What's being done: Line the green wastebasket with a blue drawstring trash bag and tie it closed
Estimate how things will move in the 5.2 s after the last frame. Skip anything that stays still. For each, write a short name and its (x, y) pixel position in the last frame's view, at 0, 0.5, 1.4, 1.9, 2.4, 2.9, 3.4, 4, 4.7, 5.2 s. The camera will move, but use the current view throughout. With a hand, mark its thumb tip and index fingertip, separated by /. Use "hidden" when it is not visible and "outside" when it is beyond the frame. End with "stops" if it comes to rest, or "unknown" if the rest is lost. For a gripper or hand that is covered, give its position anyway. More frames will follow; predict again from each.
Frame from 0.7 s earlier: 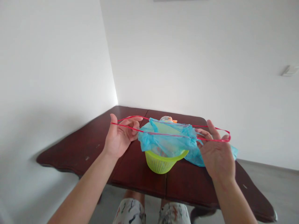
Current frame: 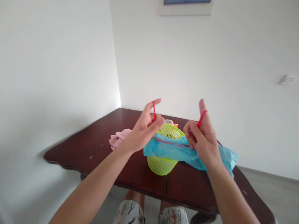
blue drawstring trash bag: (168, 148) (166, 157) (167, 158) (159, 156) (162, 155) (165, 159) (179, 158) (169, 149) (166, 140) (164, 88)
left hand: (165, 120)/(163, 102) (183, 139)/(182, 150) (172, 122)/(176, 134) (164, 118)/(170, 127) (173, 135)/(175, 140) (173, 148)/(180, 142) (175, 165)/(180, 158) (169, 208)/(165, 204) (164, 129)/(164, 124) (164, 65)/(157, 55)
right hand: (191, 123)/(194, 103) (173, 146)/(161, 136) (177, 133)/(177, 142) (171, 152)/(168, 153) (170, 151)/(166, 146) (170, 146)/(168, 142) (178, 136)/(176, 139) (194, 124)/(197, 130) (217, 174)/(206, 172) (194, 194)/(190, 193)

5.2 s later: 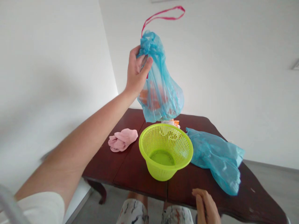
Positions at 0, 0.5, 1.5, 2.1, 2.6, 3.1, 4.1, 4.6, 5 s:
blue drawstring trash bag: (160, 84) (148, 105) hidden (151, 122) stops
blue drawstring trash bag: (216, 157) (216, 157) (216, 157) (216, 157) (235, 179) (248, 203) (202, 213) outside outside
left hand: (155, 56)/(147, 45) (159, 106)/(160, 89) unknown
right hand: (196, 196)/(193, 194) (185, 189)/(184, 182) (187, 189)/(185, 181) (201, 176)/(201, 163) (239, 185)/(233, 181) (200, 171)/(204, 180) (190, 213)/(191, 219) outside (242, 221)/(223, 209)

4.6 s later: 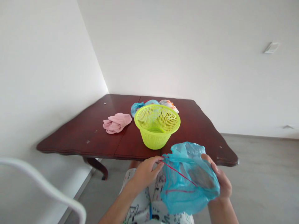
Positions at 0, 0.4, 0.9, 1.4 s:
blue drawstring trash bag: (188, 179) (191, 187) (182, 209) (190, 212)
left hand: (164, 164)/(164, 159) (161, 160)/(162, 150) (190, 151)/(198, 141) (174, 175)/(174, 164)
right hand: (212, 163)/(204, 168) (208, 156)/(198, 154) (176, 175)/(177, 177) (239, 201)/(232, 198)

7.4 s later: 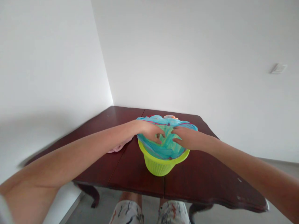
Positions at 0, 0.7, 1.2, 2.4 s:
blue drawstring trash bag: (166, 140) (164, 141) (165, 144) (163, 150)
left hand: (161, 145)/(165, 141) (156, 127)/(157, 122) (143, 142)/(146, 129) (135, 160)/(137, 163)

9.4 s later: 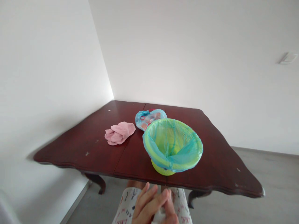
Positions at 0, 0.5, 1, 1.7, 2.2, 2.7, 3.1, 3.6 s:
blue drawstring trash bag: (173, 146) (173, 146) (173, 146) (171, 146) (169, 143) (170, 140) (171, 141) (171, 131)
crumpled white and orange wrapper: hidden hidden (172, 194) (171, 144) (171, 144) (171, 144) hidden hidden

